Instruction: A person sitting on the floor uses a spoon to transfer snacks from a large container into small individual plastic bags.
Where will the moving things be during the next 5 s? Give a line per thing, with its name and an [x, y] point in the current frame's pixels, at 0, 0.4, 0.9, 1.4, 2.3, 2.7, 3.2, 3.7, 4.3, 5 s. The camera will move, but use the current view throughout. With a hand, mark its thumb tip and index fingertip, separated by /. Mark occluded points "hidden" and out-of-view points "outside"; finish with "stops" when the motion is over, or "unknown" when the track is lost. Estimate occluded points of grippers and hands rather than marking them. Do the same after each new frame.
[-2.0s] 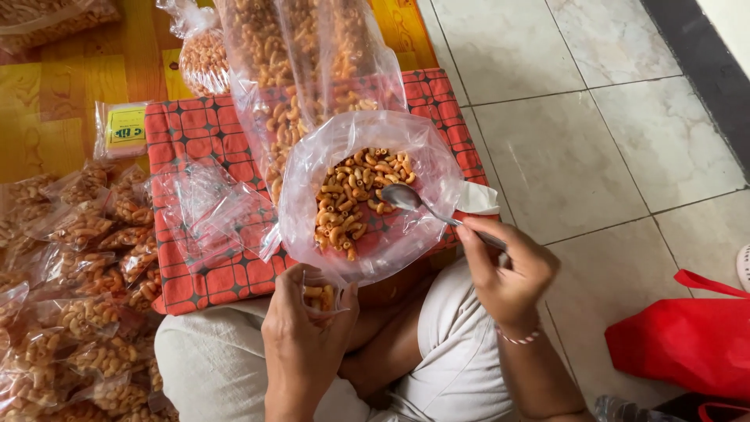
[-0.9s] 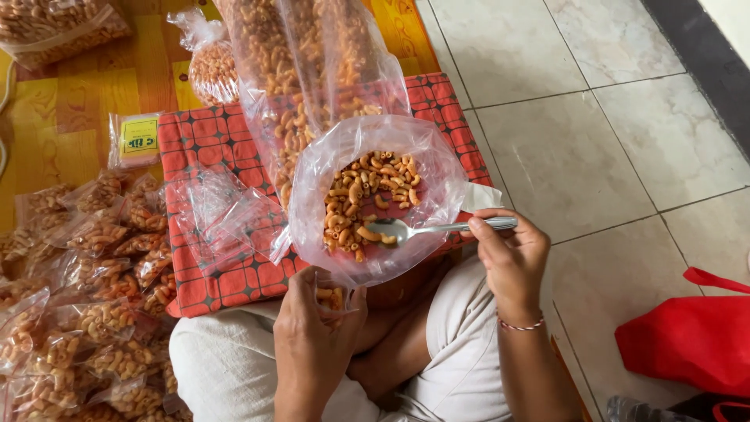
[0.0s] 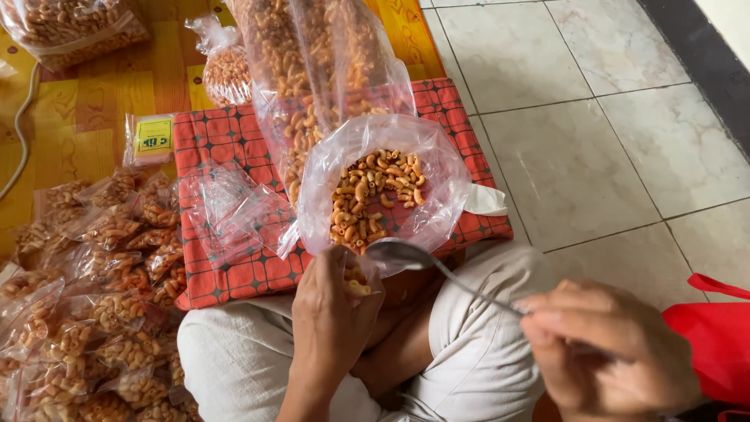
metal spoon: [451, 277] [406, 223] stops
small clear zip bag: [356, 279] [346, 293] [378, 300] [380, 312] [376, 233] [373, 220] [367, 243] [381, 278] [382, 294] [369, 326]
left hand: [375, 278]/[349, 255] [371, 291]/[343, 267] [390, 322]/[373, 272] [400, 334]/[387, 291] [384, 232]/[370, 252] [376, 217]/[361, 244] [373, 239]/[377, 226] [378, 284]/[377, 263] [383, 295]/[379, 278] [379, 323]/[376, 310]
right hand: [529, 330]/[548, 315] [424, 241]/[431, 234] [396, 321]/[386, 309] [409, 318]/[397, 305] [390, 240]/[396, 217] [391, 221]/[390, 202] [394, 227]/[391, 224] [399, 272]/[393, 265] [405, 283]/[404, 280] [386, 322]/[386, 310]

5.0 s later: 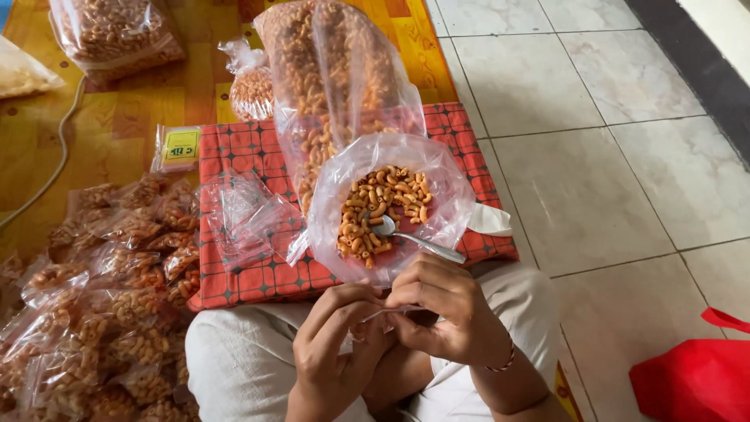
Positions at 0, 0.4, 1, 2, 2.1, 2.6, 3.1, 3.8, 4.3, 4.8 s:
metal spoon: [415, 240] [415, 240] [415, 240] [415, 240] [415, 240] [415, 240] [415, 240] [415, 240] [413, 235] [402, 223]
small clear zip bag: [373, 325] [381, 326] [344, 372] hidden hidden hidden hidden hidden hidden hidden
small clear zip bag: hidden hidden hidden [267, 227] [267, 230] [399, 291] [373, 294] [390, 336] [343, 341] [350, 326]
left hand: [383, 324]/[380, 310] [382, 334]/[385, 318] [323, 384]/[332, 361] [292, 248]/[291, 250] [281, 253]/[280, 252] [403, 307]/[401, 299] [390, 319]/[386, 306] [428, 346]/[382, 295] [370, 337]/[348, 314] [378, 330]/[358, 298]
right hand: [389, 322]/[389, 310] [394, 324]/[394, 317] [366, 352]/[366, 348] [446, 267]/[443, 250] [443, 267]/[443, 241] [407, 291]/[410, 283] [410, 302]/[388, 290] [387, 352]/[393, 326] [426, 269]/[439, 244] [414, 250]/[420, 227]

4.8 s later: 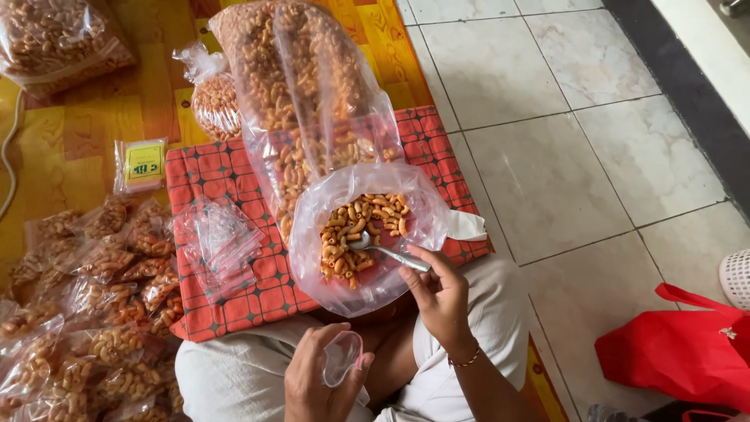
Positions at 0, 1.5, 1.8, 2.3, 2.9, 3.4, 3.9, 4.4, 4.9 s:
metal spoon: [389, 252] [463, 239] [458, 259] [405, 310] [420, 325] [423, 248] [416, 265] [422, 265] [440, 246]
small clear zip bag: [342, 356] [363, 268] [385, 272] [373, 281] [370, 300] [340, 308] [335, 310] [339, 307] [345, 287]
left hand: [370, 357]/[349, 328] [377, 279]/[354, 251] [396, 285]/[376, 263] [389, 289]/[373, 248] [381, 316]/[372, 271] [372, 321]/[339, 284] [357, 320]/[335, 283] [359, 321]/[337, 278] [362, 300]/[330, 261]
right hand: [402, 273]/[407, 248] [519, 248]/[506, 235] [502, 266]/[487, 255] [433, 338]/[413, 324] [474, 364]/[458, 361] [448, 271]/[444, 258] [450, 272]/[442, 261] [463, 267]/[453, 259] [497, 248]/[484, 236]

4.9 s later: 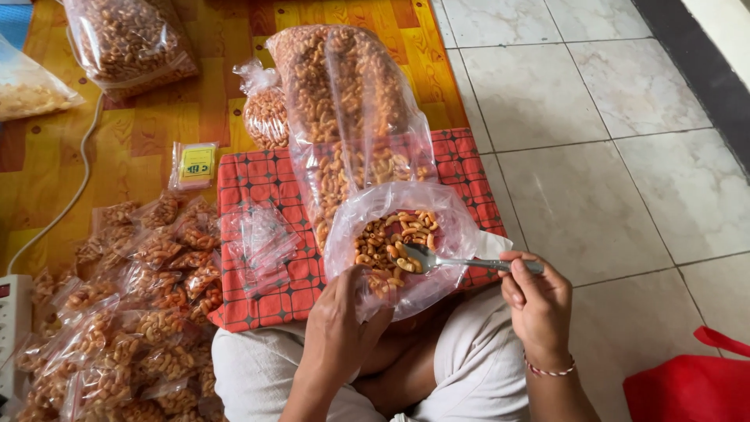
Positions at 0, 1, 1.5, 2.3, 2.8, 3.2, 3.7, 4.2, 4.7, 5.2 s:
metal spoon: [463, 261] [460, 283] [441, 267] [485, 276] [440, 324] [460, 276] [444, 273] [481, 248] [451, 295] [467, 280]
small clear zip bag: [375, 293] [377, 273] [335, 299] [391, 300] [408, 299] [366, 303] [363, 314] [382, 280] [402, 284] [383, 280]
left hand: [390, 305]/[363, 269] [390, 287]/[374, 250] [359, 302]/[338, 270] [404, 310]/[387, 275] [420, 318]/[409, 276] [381, 311]/[367, 281] [385, 320]/[370, 290] [392, 292]/[369, 262] [420, 289]/[404, 252] [395, 293]/[381, 256]
right hand: [516, 267]/[505, 255] [516, 321]/[507, 309] [460, 282]/[457, 271] [542, 278]/[531, 266] [474, 347]/[461, 339] [491, 298]/[490, 285] [476, 279]/[469, 269] [534, 246]/[524, 238] [477, 310]/[470, 299] [538, 317]/[534, 312]

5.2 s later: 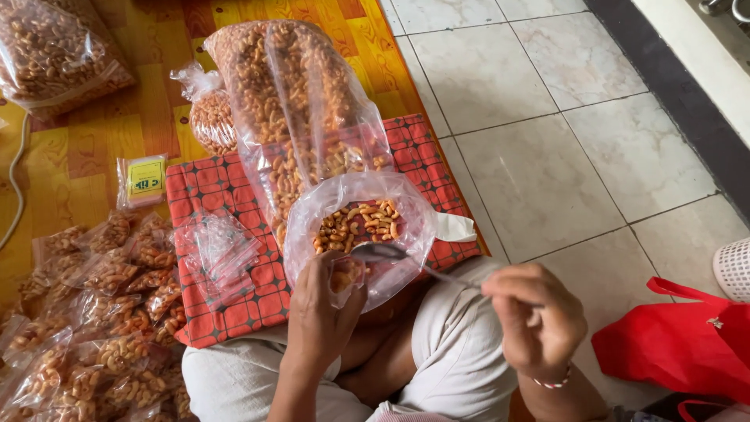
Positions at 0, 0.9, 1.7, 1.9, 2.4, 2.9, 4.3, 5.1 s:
metal spoon: [424, 267] [411, 258] [418, 276] [401, 307] [429, 270] [395, 268] [416, 259] [391, 265]
small clear zip bag: [345, 277] [307, 304] [369, 288] [366, 285] [346, 289] [330, 304] [314, 303] [296, 306]
left hand: [359, 288]/[341, 253] [335, 305]/[307, 277] [387, 293]/[364, 253] [380, 295]/[363, 260] [360, 301]/[346, 270] [349, 313]/[333, 283] [339, 308]/[310, 280] [326, 305]/[292, 281]
right hand: [494, 295]/[489, 291] [443, 259]/[437, 250] [447, 272]/[438, 267] [438, 324]/[424, 319] [472, 284]/[466, 276] [419, 275]/[416, 264] [448, 275]/[444, 264] [424, 268]/[420, 259]

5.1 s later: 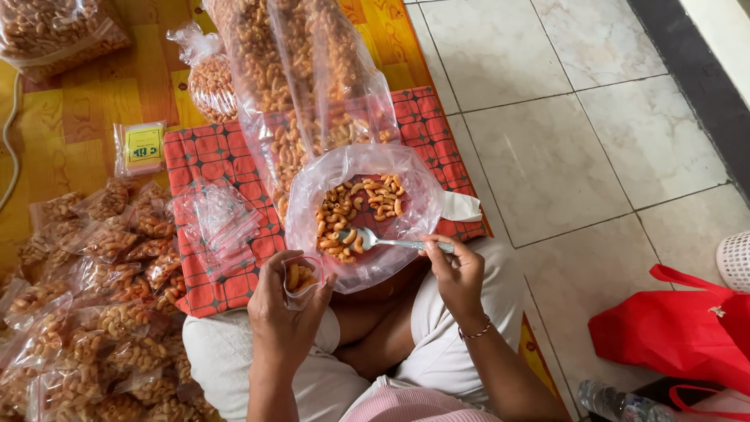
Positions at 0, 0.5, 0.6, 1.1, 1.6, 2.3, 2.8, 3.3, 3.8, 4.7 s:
metal spoon: [396, 243] [439, 246] [431, 256] [429, 242] [402, 241] [394, 239] stops
small clear zip bag: [300, 279] [347, 274] [359, 278] [333, 270] [339, 267] [374, 288] [379, 285] [384, 297] [388, 296] [389, 308]
left hand: [330, 280]/[297, 254] [366, 283]/[339, 256] [378, 286]/[348, 258] [360, 287]/[325, 246] [362, 286]/[328, 235] [375, 289]/[376, 272] [375, 291]/[377, 267] [378, 290]/[377, 267] [380, 294]/[377, 282] [389, 307]/[390, 290]
right hand: [429, 247]/[425, 238] [491, 244]/[481, 234] [477, 253]/[470, 244] [473, 260]/[468, 251] [428, 248]/[427, 236] [386, 290]/[380, 282] [397, 281]/[394, 275] [407, 273]/[410, 248] [411, 292]/[406, 280] [409, 299]/[414, 292]

